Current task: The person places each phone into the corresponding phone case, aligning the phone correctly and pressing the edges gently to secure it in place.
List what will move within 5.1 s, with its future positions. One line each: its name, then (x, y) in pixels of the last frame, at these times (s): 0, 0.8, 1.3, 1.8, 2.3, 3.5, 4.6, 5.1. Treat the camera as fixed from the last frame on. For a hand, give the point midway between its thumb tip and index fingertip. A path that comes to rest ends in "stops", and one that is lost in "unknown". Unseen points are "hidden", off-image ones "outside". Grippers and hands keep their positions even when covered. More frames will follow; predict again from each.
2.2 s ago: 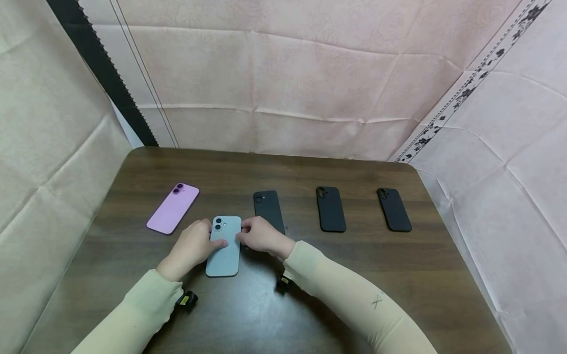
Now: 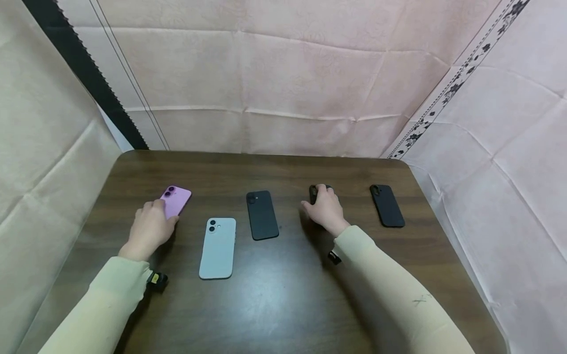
purple phone: (167, 209) (167, 209) (168, 209) (169, 209) (169, 207) (167, 217) (197, 203) (225, 207)
black phone case: (323, 206) (324, 207) (322, 206) (323, 205) (323, 205) (324, 206) (314, 206) (304, 203)
left hand: (169, 210) (164, 210) (165, 209) (164, 209) (161, 210) (156, 207) (187, 194) (213, 198)
right hand: (308, 194) (322, 203) (321, 204) (322, 203) (325, 200) (331, 199) (320, 198) (310, 196)

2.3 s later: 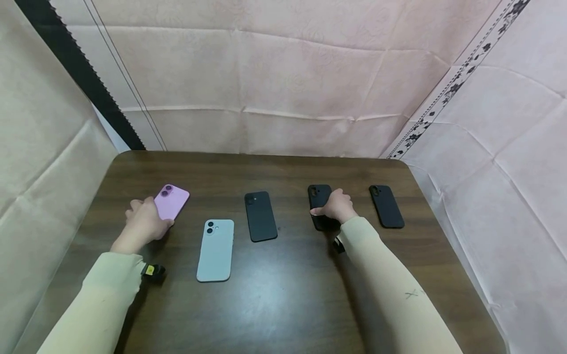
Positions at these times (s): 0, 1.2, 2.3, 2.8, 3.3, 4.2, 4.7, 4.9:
purple phone: (166, 208) (163, 218) (195, 205) (223, 208) (239, 214) (253, 217) stops
black phone case: (322, 206) (323, 207) (313, 207) (302, 204) (282, 205) (271, 213) stops
left hand: (158, 212) (153, 209) (184, 195) (211, 199) (227, 206) (242, 209) stops
right hand: (324, 201) (330, 200) (319, 199) (309, 197) (290, 200) (278, 208) (275, 210) (275, 211)

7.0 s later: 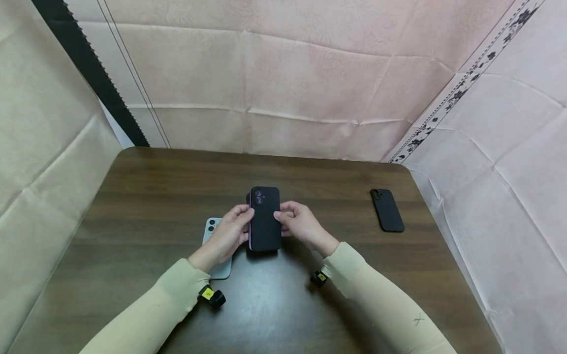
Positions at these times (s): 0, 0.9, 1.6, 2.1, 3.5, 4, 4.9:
purple phone: (263, 219) (263, 221) (264, 227) (264, 228) (264, 234) (267, 223) (259, 211)
black phone case: (265, 218) (263, 221) (264, 227) (264, 228) (264, 234) (267, 223) (259, 211)
left hand: (254, 209) (254, 214) (255, 219) (255, 219) (251, 209) (260, 220) (251, 208)
right hand: (273, 213) (273, 211) (275, 202) (276, 204) (271, 209) (278, 199) (268, 217)

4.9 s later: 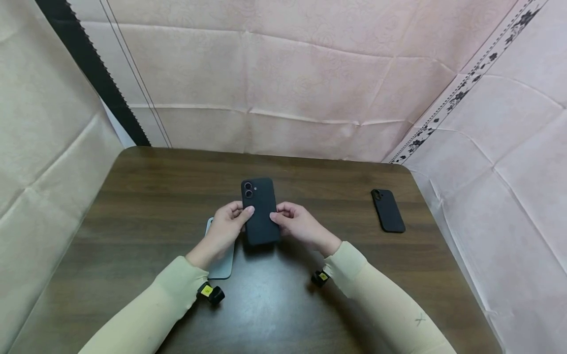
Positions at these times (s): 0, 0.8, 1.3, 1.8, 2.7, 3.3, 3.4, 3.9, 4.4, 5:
purple phone: (260, 211) (264, 200) (260, 197) (260, 197) (259, 197) (258, 194) (260, 191) (260, 193) (260, 195) (256, 200)
black phone case: (260, 211) (264, 200) (260, 197) (260, 197) (259, 197) (258, 194) (260, 191) (260, 193) (260, 195) (256, 200)

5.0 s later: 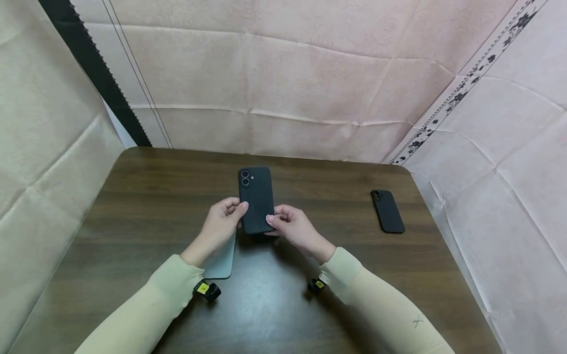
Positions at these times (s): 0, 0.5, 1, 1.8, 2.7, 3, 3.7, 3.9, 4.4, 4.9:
purple phone: (256, 200) (259, 202) (261, 208) (259, 227) (259, 230) (262, 221) (273, 206) (272, 206) (273, 207) (269, 214)
black phone case: (256, 200) (259, 202) (261, 208) (259, 227) (259, 230) (262, 221) (273, 206) (272, 206) (273, 207) (269, 214)
left hand: (246, 205) (247, 207) (250, 213) (244, 202) (243, 204) (250, 207) (258, 225) (257, 226) (258, 228) (258, 217)
right hand: (264, 218) (267, 210) (269, 210) (264, 216) (264, 218) (269, 211) (282, 198) (281, 198) (282, 198) (276, 203)

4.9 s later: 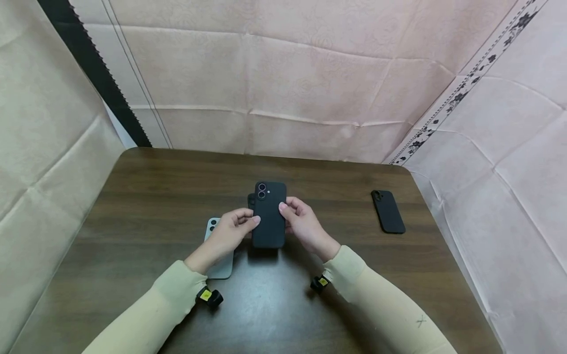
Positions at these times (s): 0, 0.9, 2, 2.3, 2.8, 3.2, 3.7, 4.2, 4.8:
purple phone: (269, 214) (255, 204) (259, 208) (261, 211) (268, 219) (280, 227) (295, 242) (301, 245) (302, 248)
black phone case: (269, 214) (255, 204) (259, 208) (261, 211) (268, 219) (280, 227) (295, 242) (301, 245) (302, 248)
left hand: (258, 218) (245, 211) (248, 214) (251, 215) (255, 213) (266, 223) (284, 240) (289, 244) (290, 248)
right hand: (277, 204) (264, 222) (267, 213) (270, 217) (278, 217) (288, 221) (303, 232) (307, 238) (307, 241)

